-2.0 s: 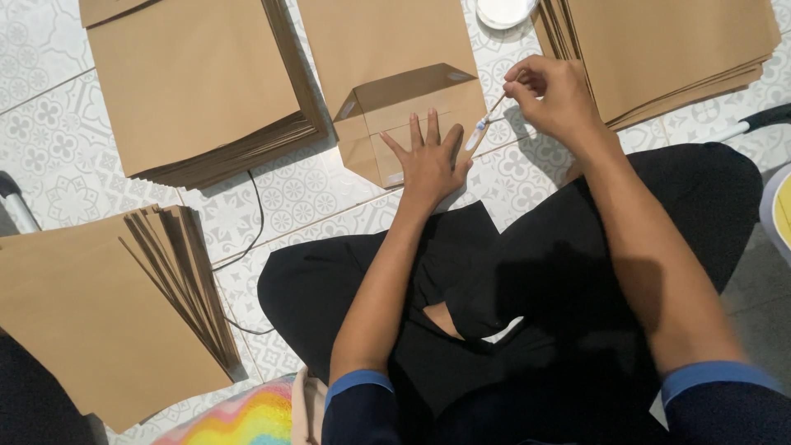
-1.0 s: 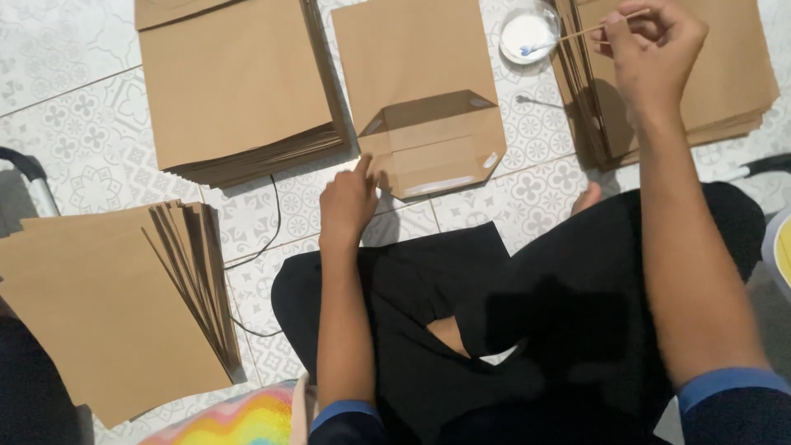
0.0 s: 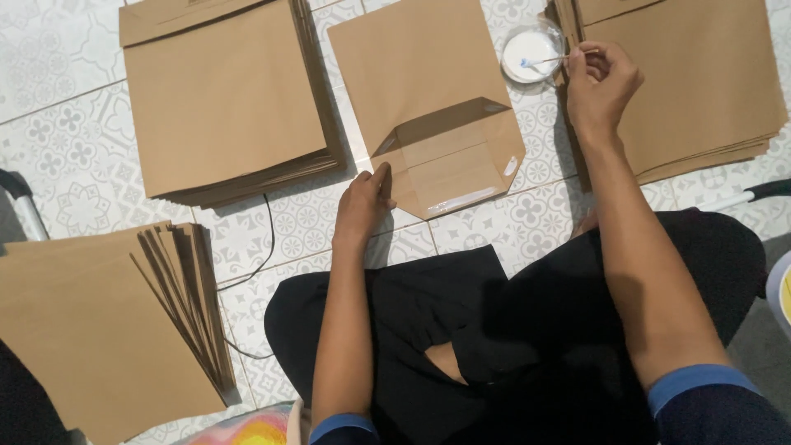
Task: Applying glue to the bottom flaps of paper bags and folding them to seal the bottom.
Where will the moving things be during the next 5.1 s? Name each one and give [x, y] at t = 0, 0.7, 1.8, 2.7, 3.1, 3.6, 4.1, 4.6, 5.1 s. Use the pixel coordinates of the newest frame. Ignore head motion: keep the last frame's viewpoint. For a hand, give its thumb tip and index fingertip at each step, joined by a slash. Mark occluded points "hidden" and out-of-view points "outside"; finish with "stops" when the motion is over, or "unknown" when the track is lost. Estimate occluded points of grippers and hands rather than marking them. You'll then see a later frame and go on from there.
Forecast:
brown paper bag: [426, 105] [434, 94] [420, 79] [426, 82] [426, 82] [424, 80] [426, 81] [421, 79] [426, 88]
blue-tipped glue applicator stick: [555, 58] [573, 45] [531, 79] [441, 160] [441, 163] [442, 160] [441, 163] [460, 157] [588, 34]
left hand: [389, 207]/[387, 170] [400, 194]/[397, 160] [393, 185]/[396, 159] [394, 183]/[396, 153] [395, 184]/[397, 155] [395, 184]/[396, 153] [395, 184]/[397, 154] [393, 183]/[394, 152] [382, 188]/[395, 172]
right hand: [576, 55]/[577, 49] [610, 39]/[614, 33] [568, 66]/[568, 62] [455, 150]/[456, 140] [453, 149]/[455, 141] [456, 147]/[456, 138] [453, 151]/[453, 141] [476, 140]/[477, 130] [608, 40]/[618, 33]

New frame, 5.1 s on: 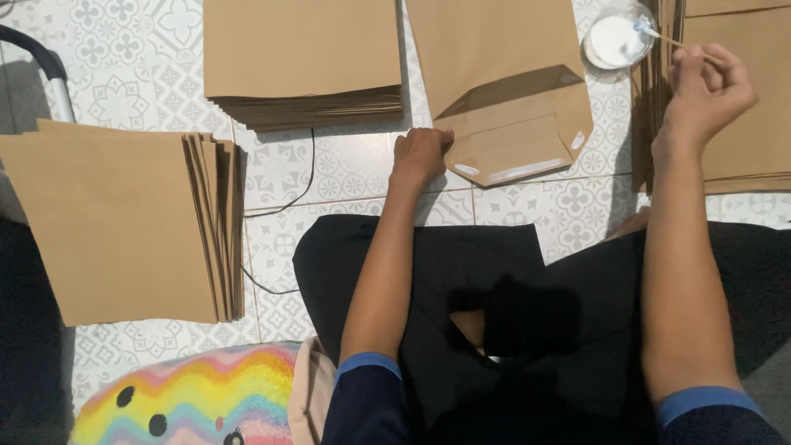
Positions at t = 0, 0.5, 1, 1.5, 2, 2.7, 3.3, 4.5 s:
brown paper bag: [499, 67] [499, 74] [502, 74] [496, 71] [496, 71] [502, 80] [505, 79] [488, 91]
blue-tipped glue applicator stick: [674, 43] [632, 76] stops
left hand: [431, 159]/[447, 146] [445, 152]/[447, 108] [448, 156]/[452, 140] [444, 158]/[436, 118] [440, 156]/[434, 126] [447, 157]/[438, 123] [449, 155]/[439, 121] [470, 156]/[482, 151]
right hand: [696, 50]/[708, 44] [560, 98]/[574, 55] [511, 158]/[498, 152] [448, 146]/[437, 138] [472, 163]/[464, 156] [454, 150]/[434, 137] [486, 165]/[478, 158] [515, 163]/[547, 112]

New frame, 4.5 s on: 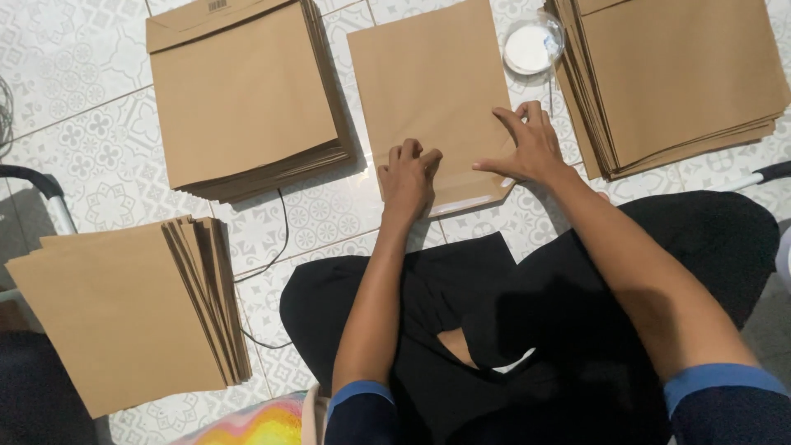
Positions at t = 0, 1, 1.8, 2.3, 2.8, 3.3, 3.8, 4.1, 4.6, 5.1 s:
brown paper bag: [431, 109] [429, 110] [431, 109] [438, 110] [434, 100] [436, 93] [437, 95] [437, 94] [444, 92] [444, 88]
left hand: [429, 173]/[440, 166] [429, 179]/[440, 163] [431, 177]/[442, 162] [425, 238]/[407, 173] [427, 190]/[405, 165] [426, 188]/[408, 163] [411, 193]/[407, 160] [408, 192]/[408, 159] [416, 188]/[409, 153] [415, 189]/[408, 152]
right hand: [476, 170]/[496, 113] [489, 155]/[503, 119] [493, 147]/[509, 117] [518, 115]/[521, 111] [500, 131]/[496, 116] [429, 191]/[430, 140] [511, 153]/[508, 111] [521, 146]/[512, 110] [427, 189]/[421, 141] [421, 154]/[415, 142]

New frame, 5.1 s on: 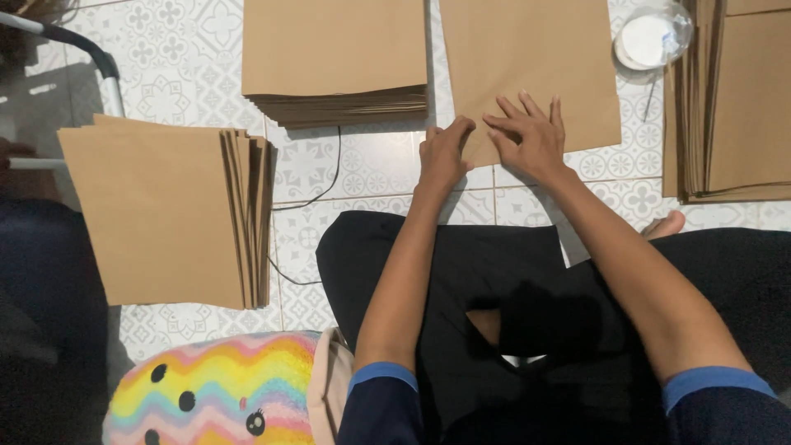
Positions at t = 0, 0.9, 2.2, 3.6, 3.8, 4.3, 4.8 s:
brown paper bag: [531, 69] [523, 69] [522, 73] [515, 64] [517, 61] [508, 58] [510, 54]
left hand: [470, 167]/[474, 128] [469, 170]/[475, 128] [465, 169]/[472, 139] [491, 171]/[508, 140] [506, 160]/[508, 137] [525, 167]/[529, 138] [527, 162]/[531, 132]
right hand: [489, 132]/[485, 119] [483, 136]/[480, 118] [480, 184]/[488, 145] [522, 159]/[513, 132] [551, 154]/[544, 131] [546, 166]/[536, 130] [557, 172]/[554, 142]

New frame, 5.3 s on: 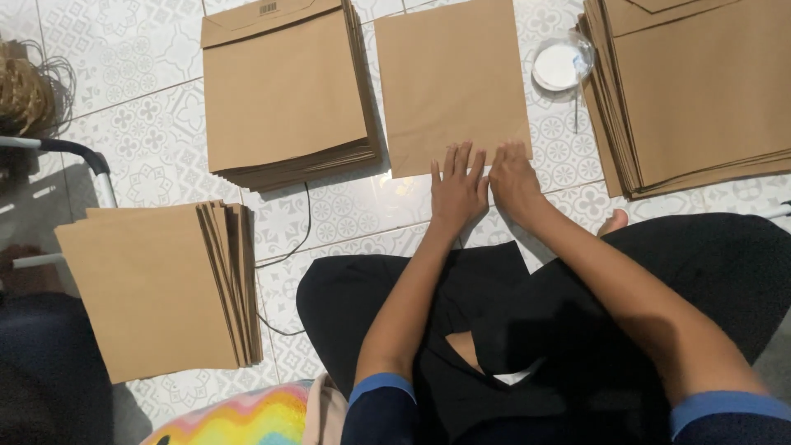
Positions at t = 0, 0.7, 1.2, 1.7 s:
left hand: [487, 178]/[483, 152] [443, 185]/[430, 157] [430, 191]/[429, 156] [434, 183]/[430, 170]
right hand: [503, 175]/[502, 148] [522, 166]/[527, 130] [452, 177]/[432, 156] [535, 166]/[541, 150]

